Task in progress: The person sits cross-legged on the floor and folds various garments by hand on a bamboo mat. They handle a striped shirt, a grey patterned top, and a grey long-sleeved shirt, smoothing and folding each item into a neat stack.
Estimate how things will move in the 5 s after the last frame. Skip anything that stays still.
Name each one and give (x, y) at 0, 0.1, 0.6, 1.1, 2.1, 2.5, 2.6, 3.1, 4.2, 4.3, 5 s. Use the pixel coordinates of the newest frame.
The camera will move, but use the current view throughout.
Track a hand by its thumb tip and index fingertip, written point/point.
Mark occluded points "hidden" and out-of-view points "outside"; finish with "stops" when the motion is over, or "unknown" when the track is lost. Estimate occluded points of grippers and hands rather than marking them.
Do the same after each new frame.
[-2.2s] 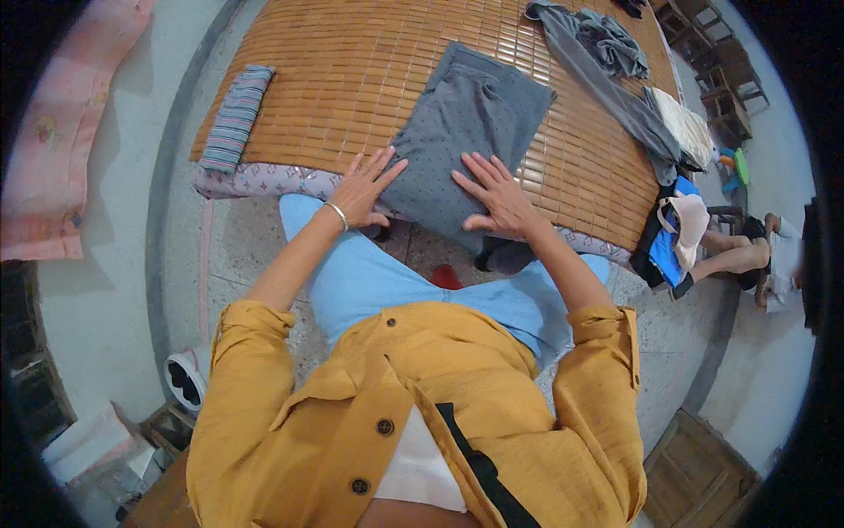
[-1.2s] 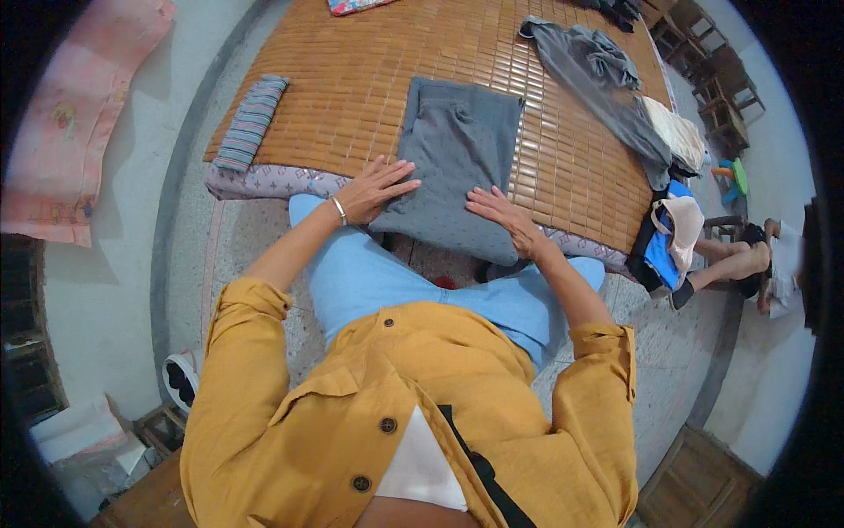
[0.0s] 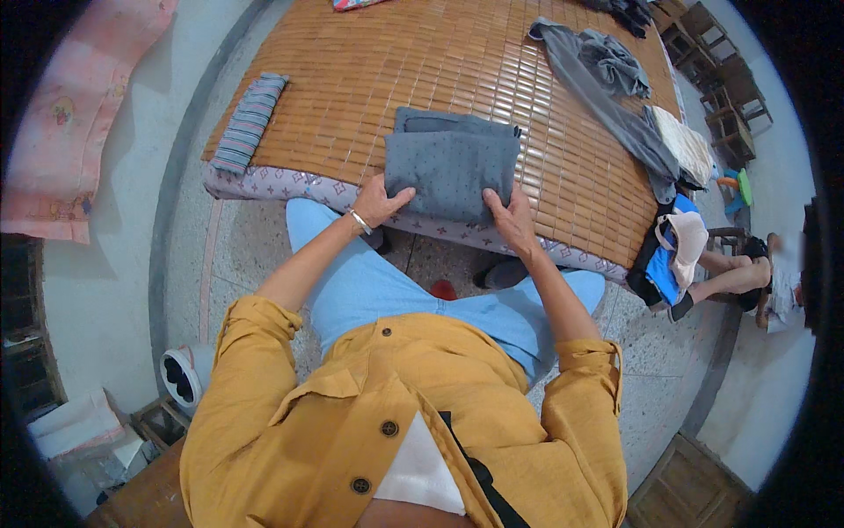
grey dotted garment: (451, 169) (453, 163) (448, 157) (438, 157) (421, 163) (415, 158) (390, 165) (388, 157) (343, 127) stops
folded striped shirt: (249, 123) (249, 123) (249, 123) (249, 123) (249, 123) (249, 123) (249, 123) (249, 123) (315, 151) (316, 154) (404, 133)
left hand: (416, 188)/(410, 175) (414, 176)/(409, 165) (408, 149)/(391, 125) (421, 165)/(404, 132) (397, 182)/(386, 172) (385, 174)/(390, 170) (385, 174)/(391, 172) (381, 165)/(374, 160) (288, 186)/(301, 166) (290, 196)/(303, 174) (395, 185)/(412, 152)
right hand: (489, 187)/(492, 176) (492, 177)/(495, 166) (496, 159)/(515, 141) (451, 158)/(468, 129) (445, 204)/(442, 162) (447, 176)/(437, 143) (434, 159)/(428, 128) (456, 164)/(460, 154) (380, 167)/(369, 179) (372, 165)/(362, 179) (440, 117)/(446, 107)

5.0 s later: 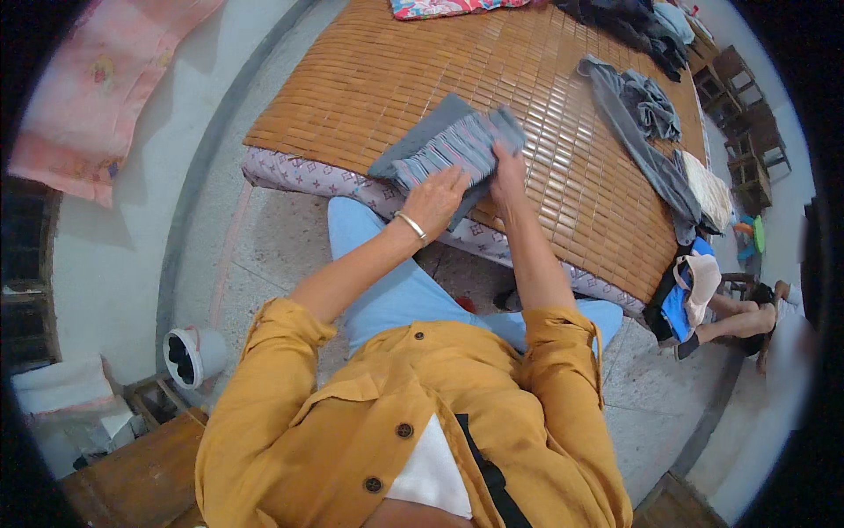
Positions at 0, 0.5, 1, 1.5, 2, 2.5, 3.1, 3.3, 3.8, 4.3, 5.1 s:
grey dotted garment: (425, 136) (418, 134) (343, 97) (279, 105) stops
folded striped shirt: (458, 150) (453, 155) (370, 107) (309, 106) stops
grey long-sleeved shirt with navy collar: (638, 119) (638, 119) (638, 119) (630, 113) (552, 156) (522, 178) (512, 205) (499, 178) (549, 134) (517, 156) (499, 188)
left hand: (441, 199)/(463, 169) (477, 209)/(480, 167) (386, 141)/(387, 108) (357, 156)/(353, 121) (454, 173)/(435, 141) (434, 180)/(430, 173) (388, 175)/(396, 189) (390, 70)/(396, 86) (382, 172)/(393, 168) (375, 223)/(380, 207) (351, 204)/(354, 186)
right hand: (488, 139)/(493, 130) (487, 160)/(500, 146) (573, 166)/(587, 154) (619, 146)/(628, 135) (481, 237)/(481, 226) (553, 194)/(563, 181) (568, 238)/(576, 223) (605, 156)/(607, 161) (648, 216)/(642, 222) (526, 197)/(534, 190) (534, 215)/(522, 198)

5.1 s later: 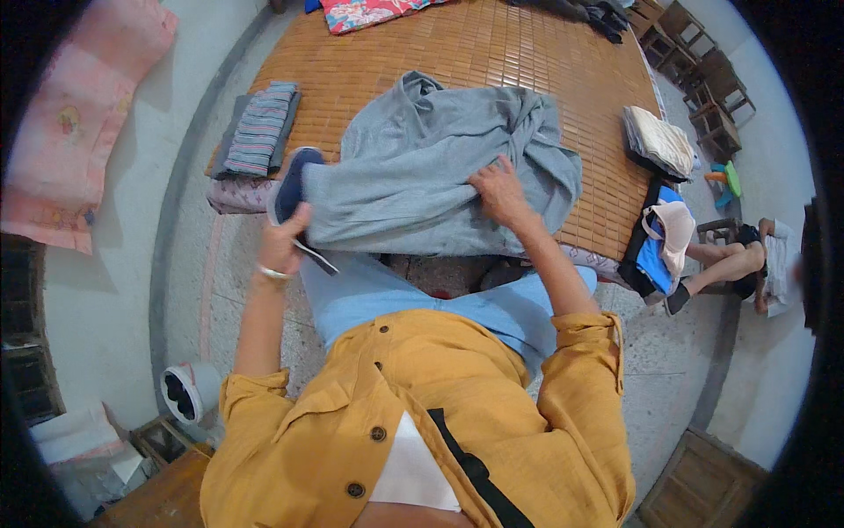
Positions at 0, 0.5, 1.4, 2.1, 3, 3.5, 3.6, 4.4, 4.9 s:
grey long-sleeved shirt with navy collar: (442, 172) (405, 190) (396, 189) (402, 203) (405, 186) (396, 170) (391, 129) (434, 201) (430, 197)
left hand: (304, 208)/(306, 192) (272, 256)/(248, 226) (250, 280)/(255, 276) (225, 264)/(234, 267) (212, 249)/(227, 251) (208, 146)/(222, 134) (182, 64)/(193, 54) (246, 268)/(251, 263) (450, 300)/(457, 257)
right hand: (488, 195)/(472, 180) (487, 249)/(486, 221) (497, 216)/(506, 209) (562, 186)/(550, 187) (514, 231)/(515, 212) (545, 177)/(536, 170) (588, 65)/(582, 61) (557, 286)/(556, 282) (502, 273)/(503, 266)

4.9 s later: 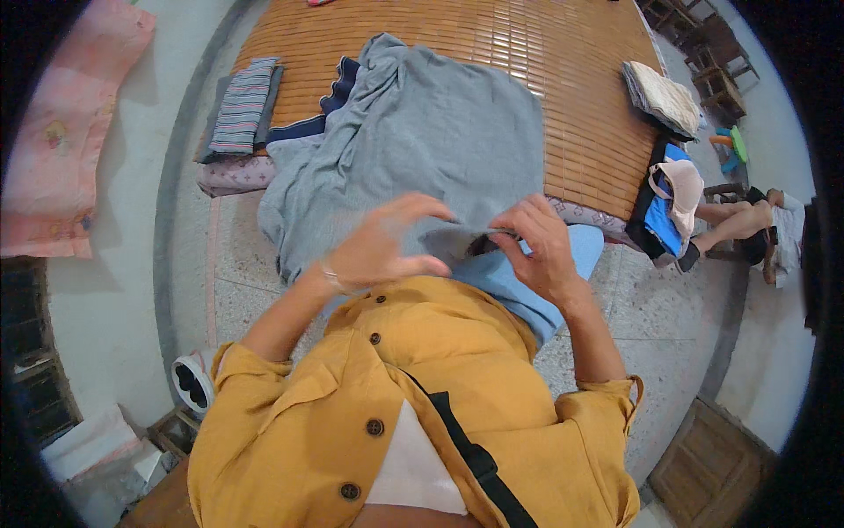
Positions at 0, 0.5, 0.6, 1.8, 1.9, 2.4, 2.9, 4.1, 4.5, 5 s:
grey long-sleeved shirt with navy collar: (415, 156) (411, 151) (410, 153) (373, 160) (362, 162) (363, 163) (354, 166) (426, 228) (407, 209) (400, 232)
left hand: (444, 265)/(448, 218) (458, 254)/(453, 240) (458, 278)/(451, 264) (463, 243)/(475, 232) (472, 233)/(481, 221) (469, 231)/(472, 218) (476, 232)/(477, 218) (450, 78)/(452, 77) (341, 73)/(351, 80) (376, 99)/(358, 90)
right hand: (499, 233)/(500, 225) (525, 188)/(526, 210) (514, 181)/(495, 202) (516, 188)/(514, 172) (510, 212)/(501, 203) (504, 235)/(507, 233) (495, 231)/(502, 211) (561, 378)/(556, 372) (572, 339)/(571, 330) (558, 336)/(556, 329)

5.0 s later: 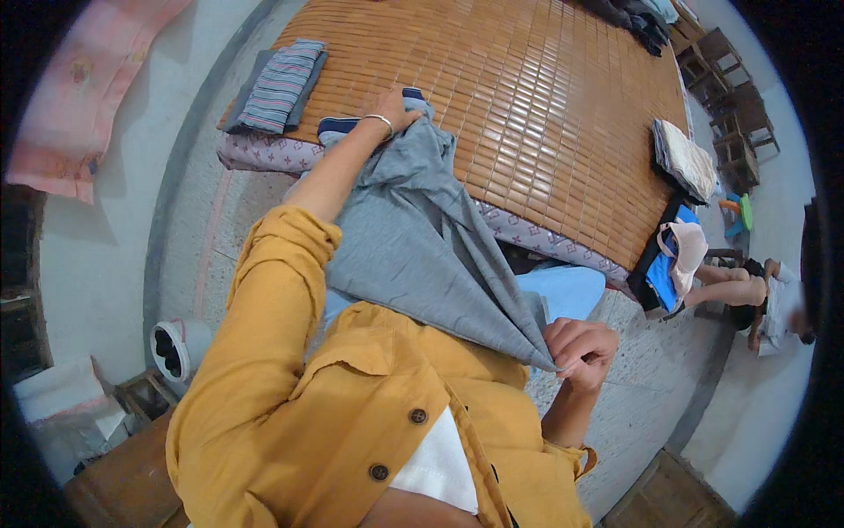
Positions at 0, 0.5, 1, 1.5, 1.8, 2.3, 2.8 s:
grey long-sleeved shirt with navy collar: (422, 244) (391, 215) (379, 237) (394, 236) (388, 206) (405, 226) (411, 210)
left hand: (415, 107)/(399, 93) (194, 54)/(221, 37) (267, 177)/(265, 164) (347, 182)/(345, 173) (149, 164)/(170, 123) (280, 323)/(272, 325) (324, 254)/(323, 247)
right hand: (563, 370)/(561, 363) (621, 300)/(619, 292) (633, 264)/(632, 257) (625, 261)/(624, 254) (647, 215)/(644, 209) (633, 204)/(630, 196) (638, 132)/(634, 125)

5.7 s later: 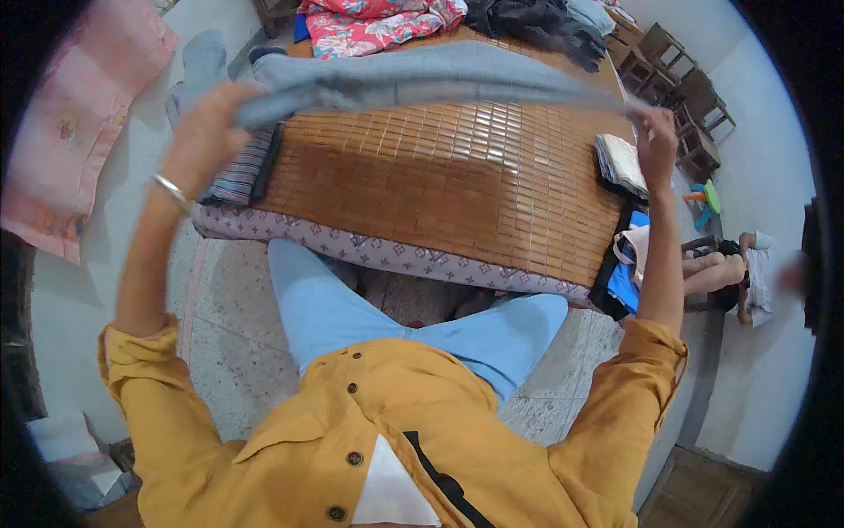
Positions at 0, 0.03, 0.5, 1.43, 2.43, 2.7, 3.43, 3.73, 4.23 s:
grey long-sleeved shirt with navy collar: (422, 75) (423, 93) (436, 184) (430, 190) (424, 196) stops
left hand: (235, 120)/(256, 83) (256, 152)/(277, 118) (359, 266)/(373, 232) (368, 243)/(361, 204) (360, 136)/(329, 118) (361, 136)/(348, 128) (346, 123)/(332, 127) (348, 114)/(345, 116) (338, 125)/(315, 119)
right hand: (638, 114)/(636, 108) (630, 131)/(627, 124) (576, 262)/(574, 254) (533, 235)/(555, 217) (462, 180)/(473, 158) (462, 179)/(472, 157) unknown

